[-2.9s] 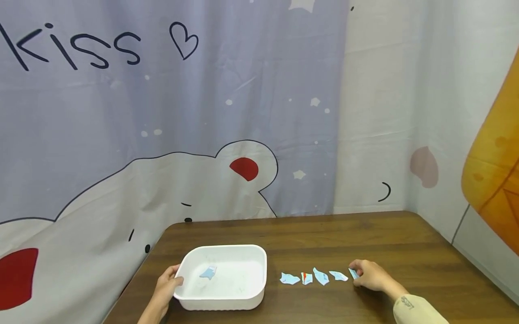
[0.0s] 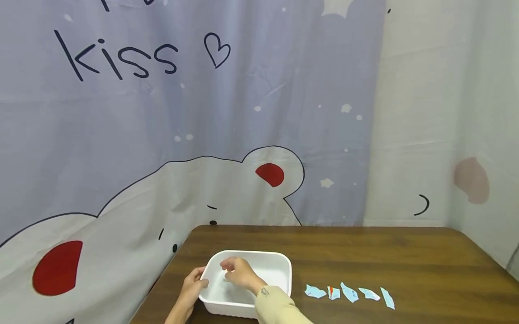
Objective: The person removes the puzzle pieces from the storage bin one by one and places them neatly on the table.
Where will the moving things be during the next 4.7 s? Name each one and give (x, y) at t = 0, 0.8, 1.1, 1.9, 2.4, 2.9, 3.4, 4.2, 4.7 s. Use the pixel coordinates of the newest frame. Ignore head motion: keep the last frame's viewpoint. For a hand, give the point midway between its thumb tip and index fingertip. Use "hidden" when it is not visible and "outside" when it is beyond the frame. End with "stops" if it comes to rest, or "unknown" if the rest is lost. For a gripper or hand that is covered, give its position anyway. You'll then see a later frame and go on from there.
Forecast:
light blue puzzle piece: (230, 278) (230, 278) (230, 278) (230, 278) (227, 272) (228, 266) (238, 255) (284, 240) (333, 255)
right hand: (223, 270) (225, 267) (226, 272) (229, 276) (226, 271) (226, 266) (233, 256) (281, 241) (329, 256)

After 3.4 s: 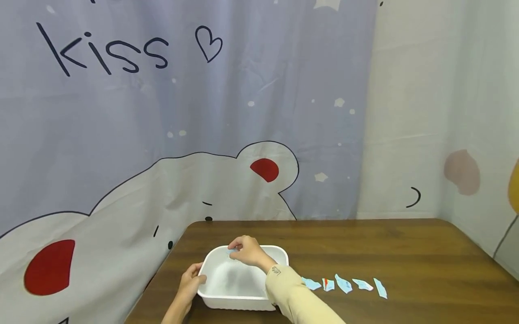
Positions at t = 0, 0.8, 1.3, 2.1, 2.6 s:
light blue puzzle piece: (234, 251) (279, 235) (327, 248) (389, 278) (397, 289)
right hand: (228, 252) (276, 236) (323, 250) (385, 278) (390, 287)

